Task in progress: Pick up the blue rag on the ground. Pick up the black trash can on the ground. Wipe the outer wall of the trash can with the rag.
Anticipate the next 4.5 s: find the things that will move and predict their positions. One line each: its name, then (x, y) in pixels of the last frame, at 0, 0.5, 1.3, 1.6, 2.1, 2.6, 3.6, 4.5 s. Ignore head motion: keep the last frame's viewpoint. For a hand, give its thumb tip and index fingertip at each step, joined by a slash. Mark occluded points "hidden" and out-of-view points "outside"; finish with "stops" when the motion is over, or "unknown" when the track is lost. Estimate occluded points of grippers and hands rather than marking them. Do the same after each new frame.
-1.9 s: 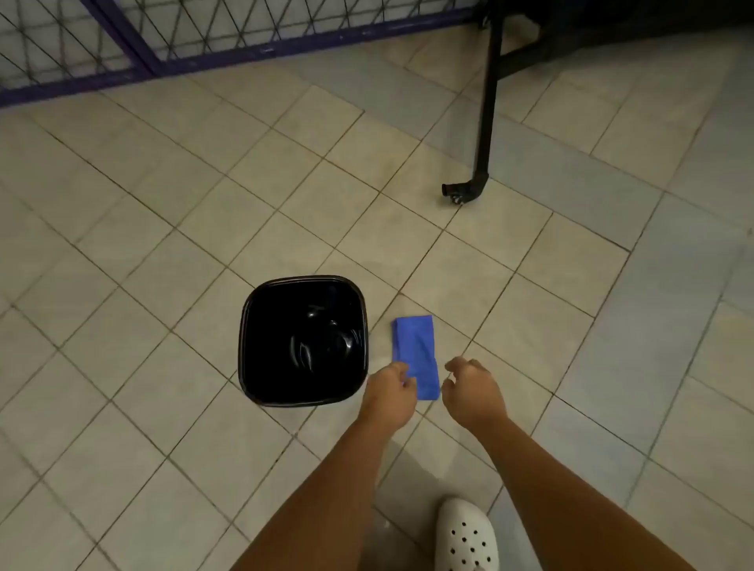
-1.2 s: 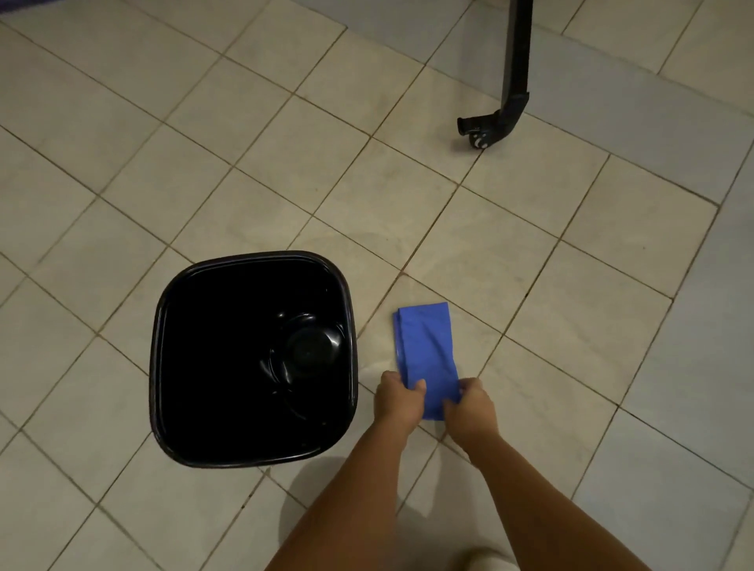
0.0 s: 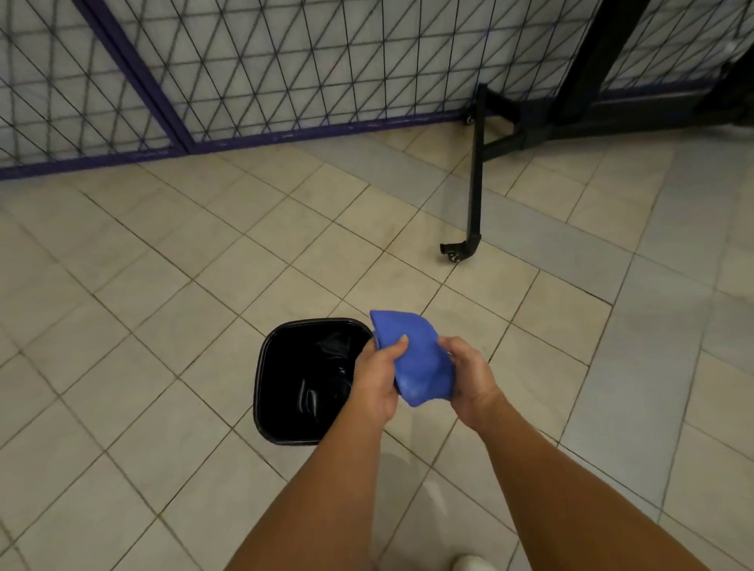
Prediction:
blue rag: (416, 357) (384, 349) (400, 364) (392, 345) (435, 370) (435, 385) (415, 417) (420, 390)
black trash can: (312, 379) (312, 379) (312, 379) (312, 379) (312, 379) (293, 380) (322, 401) (329, 399)
left hand: (413, 338)/(407, 333) (362, 325)/(360, 317) (363, 321)/(364, 326) (351, 335)/(362, 334) (382, 349)/(366, 355) (353, 355)/(345, 356) (292, 367)/(300, 368) (295, 365)/(310, 369)
right hand: (432, 342)/(418, 347) (382, 316)/(391, 315) (393, 328)/(394, 324) (400, 330)/(401, 308) (443, 350)/(438, 335) (441, 378)/(428, 353) (427, 397)/(415, 388) (431, 399)/(429, 383)

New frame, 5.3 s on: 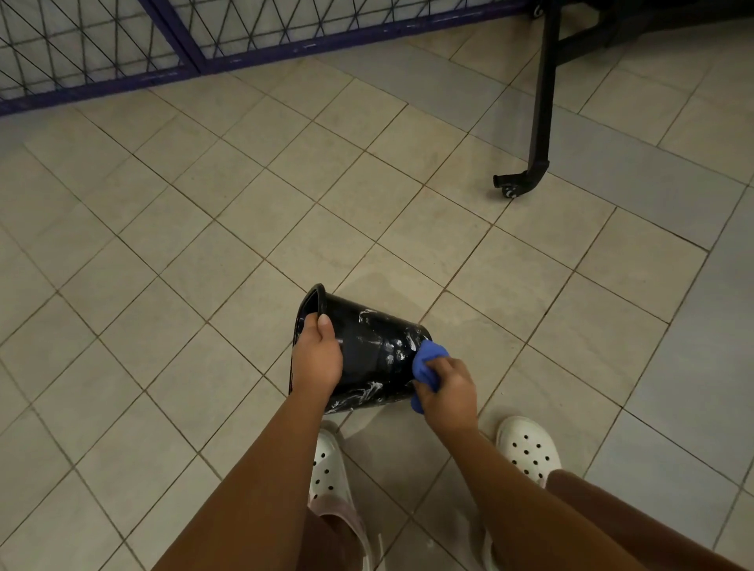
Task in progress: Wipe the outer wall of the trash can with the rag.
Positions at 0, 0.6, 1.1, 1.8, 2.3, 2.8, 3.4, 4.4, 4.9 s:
blue rag: (426, 369) (421, 374) (419, 371) (422, 362) (420, 365) (416, 367) (410, 358) (396, 351) (397, 346)
left hand: (319, 314)/(329, 317) (318, 310)/(325, 313) (319, 307)/(331, 312) (315, 304)/(325, 308) (318, 302)/(329, 307) (316, 302)/(326, 307) (307, 305)/(319, 310) (314, 300)/(325, 303) (321, 297)/(328, 298)
right hand: (419, 384)/(423, 369) (421, 399)/(432, 345) (423, 398)/(425, 349) (428, 386)/(433, 337) (421, 389)/(429, 340) (417, 391)/(422, 344) (409, 382)/(409, 333) (397, 371)/(389, 323) (399, 369)/(395, 320)

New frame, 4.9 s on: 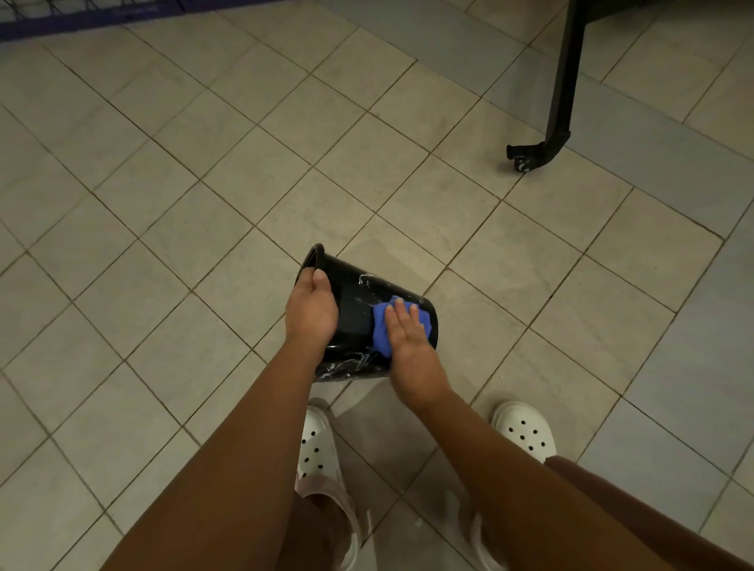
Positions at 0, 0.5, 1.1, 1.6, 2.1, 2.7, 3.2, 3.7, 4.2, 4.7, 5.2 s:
blue rag: (397, 326) (397, 321) (364, 348) (366, 335) (364, 312) (372, 308) (375, 304) (371, 337) (369, 324) (365, 314) (370, 315)
black trash can: (363, 319) (363, 320) (366, 318) (366, 313) (366, 313) (363, 314) (361, 314) (365, 334) (369, 335) (367, 332) (360, 328)
left hand: (316, 269)/(324, 271) (326, 269)/(335, 270) (312, 283)/(320, 268) (322, 274)/(334, 264) (329, 275)/(343, 268) (333, 280)/(347, 266) (337, 285)/(357, 279) (321, 267)/(352, 296) (330, 270)/(362, 291) (325, 273)/(355, 289) (320, 274)/(351, 291)
right hand: (398, 350)/(396, 298) (395, 345)/(396, 294) (364, 378)/(352, 327) (365, 366)/(353, 312) (366, 339)/(360, 288) (380, 336)/(378, 285) (376, 331)/(372, 280) (364, 366)/(358, 314) (355, 351)/(351, 299) (359, 340)/(351, 289) (370, 339)/(366, 290)

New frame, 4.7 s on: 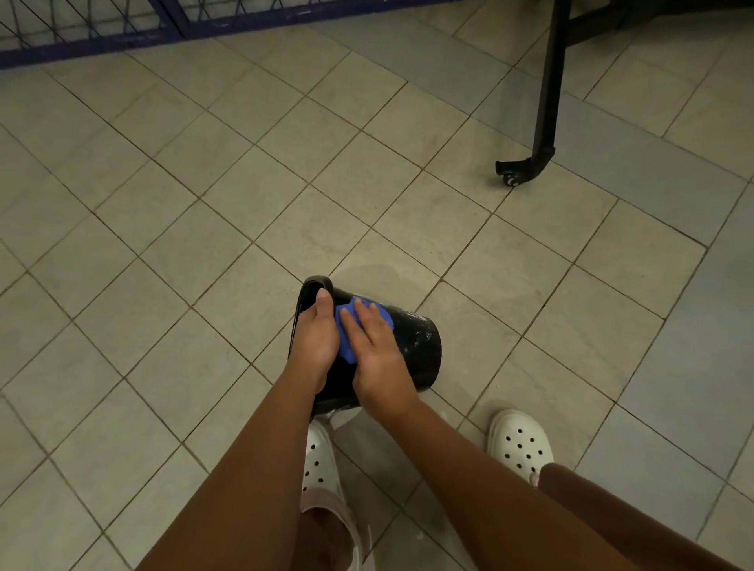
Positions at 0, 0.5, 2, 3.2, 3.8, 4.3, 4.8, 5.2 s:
blue rag: (362, 327) (366, 328) (403, 355) (406, 347) (404, 349) (401, 356) (401, 351) (402, 348)
black trash can: (364, 345) (357, 341) (354, 337) stops
left hand: (323, 288)/(351, 303) (318, 289)/(347, 305) (315, 287)/(337, 299) (309, 294)/(332, 306) (311, 298)/(326, 300) (313, 284)/(317, 293) (299, 293)/(316, 311) (301, 295)/(319, 315)
right hand: (356, 353)/(348, 304) (367, 352)/(363, 304) (396, 374)/(409, 323) (404, 362)/(424, 313) (406, 361)/(412, 314) (403, 385)/(407, 331) (405, 374)/(409, 325) (402, 370)/(403, 323)

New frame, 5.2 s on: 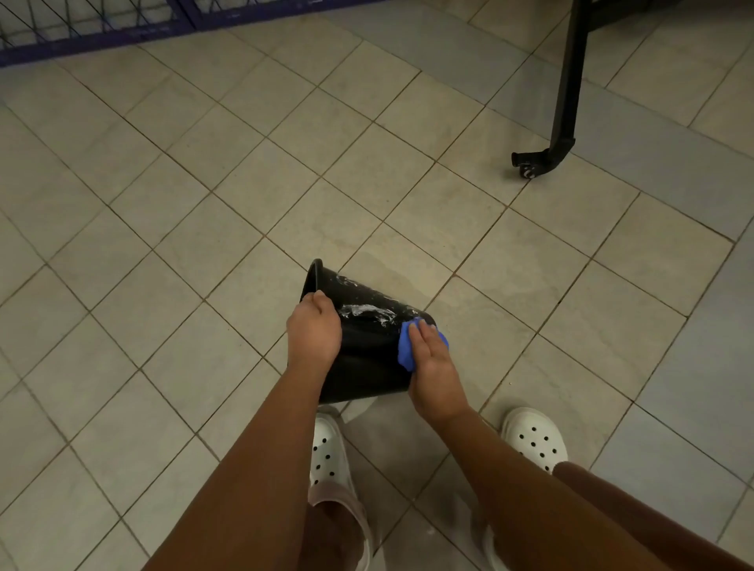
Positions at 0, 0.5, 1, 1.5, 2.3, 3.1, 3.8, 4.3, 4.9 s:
left hand: (314, 289)/(331, 309) (319, 290)/(332, 311) (318, 296)/(333, 315) (338, 292)/(347, 310) (324, 298)/(337, 314) (319, 296)/(333, 315) (331, 295)/(343, 313) (324, 302)/(338, 325) (326, 306)/(341, 317)
right hand: (414, 365)/(416, 318) (421, 361)/(423, 317) (428, 359)/(431, 315) (429, 360)/(434, 322) (422, 357)/(413, 317) (395, 373)/(397, 322) (408, 358)/(418, 312) (406, 363)/(417, 317) (408, 362)/(406, 313)

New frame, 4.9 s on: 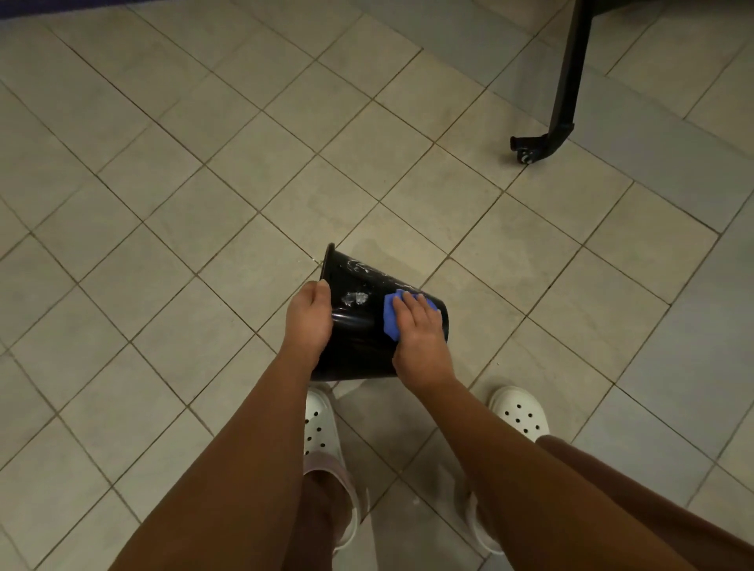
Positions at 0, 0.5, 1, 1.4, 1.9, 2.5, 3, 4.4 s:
blue rag: (403, 314) (391, 323) (372, 317) (368, 321) (363, 322) (380, 309) (390, 327) (365, 290)
left hand: (322, 281)/(337, 293) (323, 279)/(344, 291) (323, 286)/(344, 289) (324, 289)/(345, 295) (322, 294)/(342, 295) (326, 286)/(346, 294) (329, 274)/(348, 292) (334, 283)/(353, 295)
right hand: (401, 339)/(400, 291) (386, 350)/(376, 306) (368, 340)/(357, 298) (360, 348)/(350, 301) (349, 347)/(337, 295) (378, 334)/(371, 287) (387, 357)/(388, 318) (373, 321)/(361, 269)

